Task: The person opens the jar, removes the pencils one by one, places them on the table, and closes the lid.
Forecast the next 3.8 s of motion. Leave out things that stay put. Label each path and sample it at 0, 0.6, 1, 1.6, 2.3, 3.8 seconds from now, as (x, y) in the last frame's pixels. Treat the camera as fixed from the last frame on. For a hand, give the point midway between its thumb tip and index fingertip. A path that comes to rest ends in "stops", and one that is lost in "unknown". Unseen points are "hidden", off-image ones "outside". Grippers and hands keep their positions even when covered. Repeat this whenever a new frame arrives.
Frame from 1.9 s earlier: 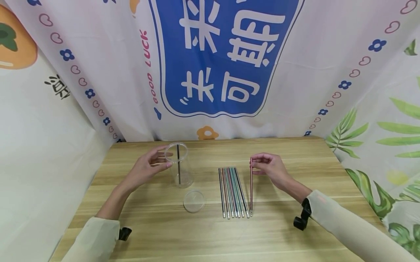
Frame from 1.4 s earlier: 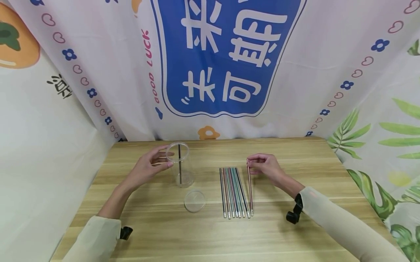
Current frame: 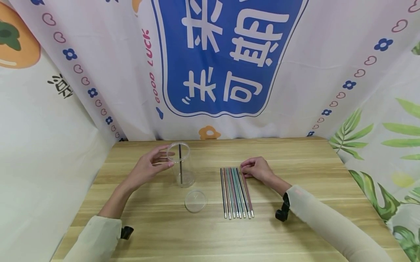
red striped pencil: (247, 191) (246, 192) (246, 193) (250, 204) stops
right hand: (235, 168) (234, 170) (234, 170) (227, 162) (202, 156) (171, 148)

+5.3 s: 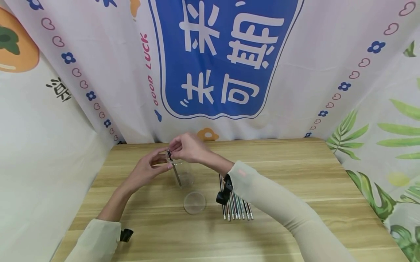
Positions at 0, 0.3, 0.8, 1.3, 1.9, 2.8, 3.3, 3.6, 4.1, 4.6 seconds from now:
purple striped pencil: (175, 169) (175, 170) (175, 170) (175, 170) (176, 169) (179, 157) (184, 150) (188, 142) (195, 134) (207, 128)
right hand: (165, 153) (164, 156) (163, 158) (164, 158) (164, 156) (172, 139) (179, 129) (185, 121) (199, 109) (217, 102)

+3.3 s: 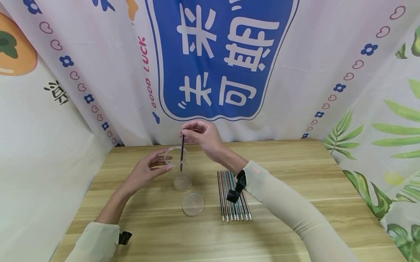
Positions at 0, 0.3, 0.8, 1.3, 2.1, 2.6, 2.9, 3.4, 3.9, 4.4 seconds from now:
purple striped pencil: (182, 151) (186, 144) (193, 136) (205, 130) (226, 147) (236, 161) (243, 169) (251, 184) (252, 190) (252, 191)
right hand: (177, 130) (183, 123) (197, 111) (215, 104) (229, 120) (235, 134) (238, 142) (241, 157) (242, 163) (241, 164)

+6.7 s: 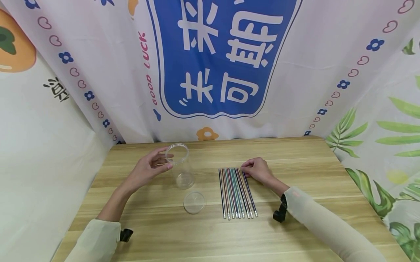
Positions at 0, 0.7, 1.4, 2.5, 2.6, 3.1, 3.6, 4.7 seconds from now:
clear round jar lid: (194, 202) (194, 202) (194, 202) (194, 202) (193, 202) (194, 203) (198, 197) (202, 160)
right hand: (235, 169) (235, 169) (228, 171) (190, 199) (190, 201) (189, 203) (195, 194) (199, 161)

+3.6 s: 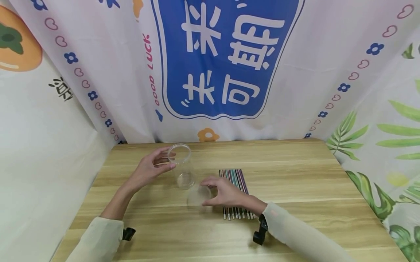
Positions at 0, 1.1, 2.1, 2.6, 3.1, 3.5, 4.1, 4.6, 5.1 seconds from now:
clear round jar lid: (199, 196) (203, 160) (188, 149) (181, 151) stops
right hand: (196, 194) (200, 161) (184, 150) (178, 152) stops

